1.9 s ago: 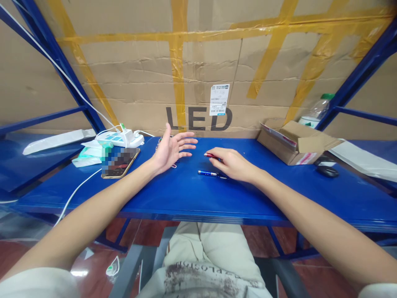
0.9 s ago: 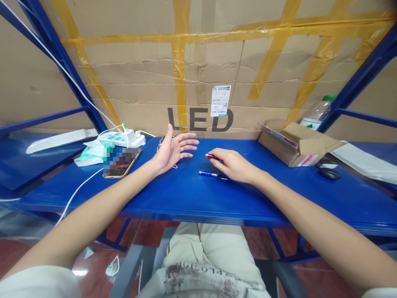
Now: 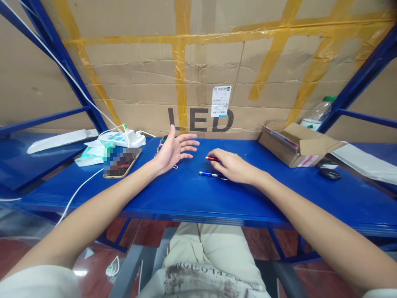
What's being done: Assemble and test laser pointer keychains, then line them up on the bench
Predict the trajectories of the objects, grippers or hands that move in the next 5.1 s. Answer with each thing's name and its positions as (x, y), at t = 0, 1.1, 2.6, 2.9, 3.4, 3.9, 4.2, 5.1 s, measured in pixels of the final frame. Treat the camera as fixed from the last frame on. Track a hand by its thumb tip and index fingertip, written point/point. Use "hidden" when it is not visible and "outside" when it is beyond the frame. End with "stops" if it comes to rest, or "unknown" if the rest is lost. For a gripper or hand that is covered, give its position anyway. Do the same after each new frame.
red laser pointer keychain: (213, 159) (211, 171) (163, 173) (160, 168) stops
blue laser pointer keychain: (210, 175) (209, 175) (163, 178) (161, 172) (160, 170) stops
left hand: (177, 123)/(198, 137) (205, 163)/(202, 166) (159, 175)/(159, 174) (161, 170)/(162, 169) (164, 168)/(164, 157) (175, 144)/(173, 140) (174, 137)/(174, 137) (175, 141)/(174, 137)
right hand: (212, 162)/(207, 160) (218, 177)/(213, 172) (208, 169)/(213, 170) (209, 169)/(213, 170) (209, 169)/(213, 170) (210, 168)/(212, 168) (211, 166)/(212, 165) (214, 163)/(215, 162)

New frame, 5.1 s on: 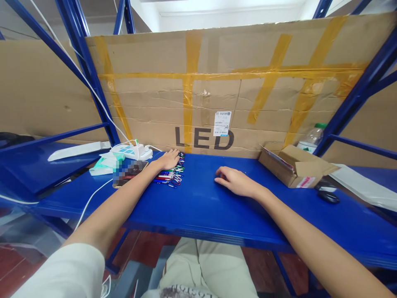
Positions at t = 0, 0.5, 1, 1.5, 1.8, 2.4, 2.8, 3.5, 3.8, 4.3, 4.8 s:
large bunch of laser keychains: (174, 163) (175, 163) (183, 165) (210, 168) (230, 168) (235, 166) stops
purple laser pointer keychain: hidden hidden (178, 151) (178, 151) (178, 151) (178, 151) (177, 151) (177, 153) (177, 154) (178, 149) (171, 169)
left hand: (180, 156)/(179, 151) (179, 156)/(179, 151) (188, 157)/(186, 152) (215, 159)/(210, 154) (233, 161)/(226, 155) (225, 154)/(221, 158) (175, 151)/(177, 152) (175, 154)/(177, 153) (181, 153)/(176, 155) (180, 150)/(177, 152) (170, 168)/(168, 169)
right hand: (215, 179)/(217, 178) (221, 171)/(222, 171) (246, 177)/(247, 178) (252, 177)/(252, 178) (254, 176)/(253, 178) (254, 175)/(254, 178) (234, 179)/(234, 179) (206, 179)/(205, 178) (208, 178)/(206, 179) (210, 178)/(207, 180) (210, 180)/(209, 181)

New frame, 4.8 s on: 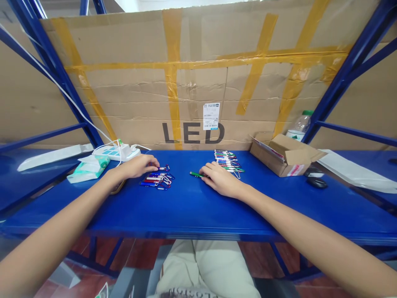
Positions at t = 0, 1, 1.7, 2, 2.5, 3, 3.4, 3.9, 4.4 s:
red laser pointer keychain: (153, 181) (164, 191) (222, 190) (235, 186) (230, 182) stops
blue laser pointer keychain: (150, 185) (166, 198) (226, 197) (239, 191) (230, 185) stops
small bunch of laser keychains: (158, 177) (168, 187) (225, 187) (236, 181) (231, 177) (227, 176) stops
green laser pointer keychain: (197, 175) (215, 183) (247, 184) (258, 176) (236, 188) (231, 189) stops
purple laser pointer keychain: (161, 169) (171, 182) (225, 181) hidden hidden hidden hidden hidden hidden
left hand: (159, 168)/(159, 169) (171, 199)/(177, 182) (229, 202)/(227, 184) (241, 196)/(236, 180) (230, 194)/(230, 170) (194, 176)/(195, 166) (193, 175)/(194, 166) (189, 172)/(189, 164) (187, 171)/(188, 162)
right hand: (202, 177)/(201, 178) (225, 185)/(225, 184) (254, 185)/(256, 187) (263, 177)/(266, 179) (241, 189)/(244, 190) (237, 191)/(241, 191) (242, 191)/(245, 191) (232, 194)/(232, 179) (230, 192)/(219, 163)

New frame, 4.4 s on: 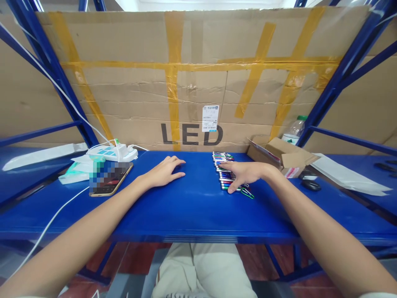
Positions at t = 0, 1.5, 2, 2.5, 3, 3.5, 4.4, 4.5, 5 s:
left hand: (185, 173)/(186, 164) (183, 161)/(182, 163) (176, 154)/(173, 157) (177, 154)/(173, 157) (179, 155)/(176, 157) (180, 155)/(177, 158) stops
right hand: (228, 194)/(217, 165) (231, 167)/(232, 167) (231, 177)/(234, 177) (234, 181)/(233, 181) (232, 188)/(233, 185) (232, 190)/(233, 187) (229, 166)/(228, 169) (230, 166)/(228, 168) (230, 169)/(228, 170)

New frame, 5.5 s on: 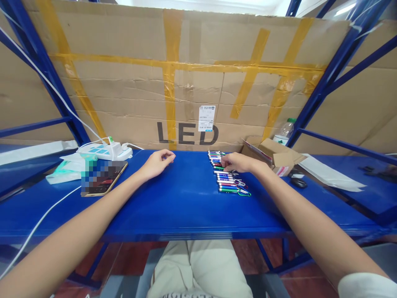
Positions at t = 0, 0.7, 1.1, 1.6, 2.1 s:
green laser pointer keychain: (215, 155) (213, 154) (207, 155) (193, 160) (193, 164)
left hand: (178, 156)/(175, 158) (177, 157)/(174, 159) (176, 157)/(174, 159) (175, 157)/(174, 158) (182, 167)/(185, 162)
right hand: (226, 170)/(225, 170) (218, 156)/(215, 155) (211, 155)/(209, 156) (196, 161)/(193, 161) (204, 158)/(198, 158)

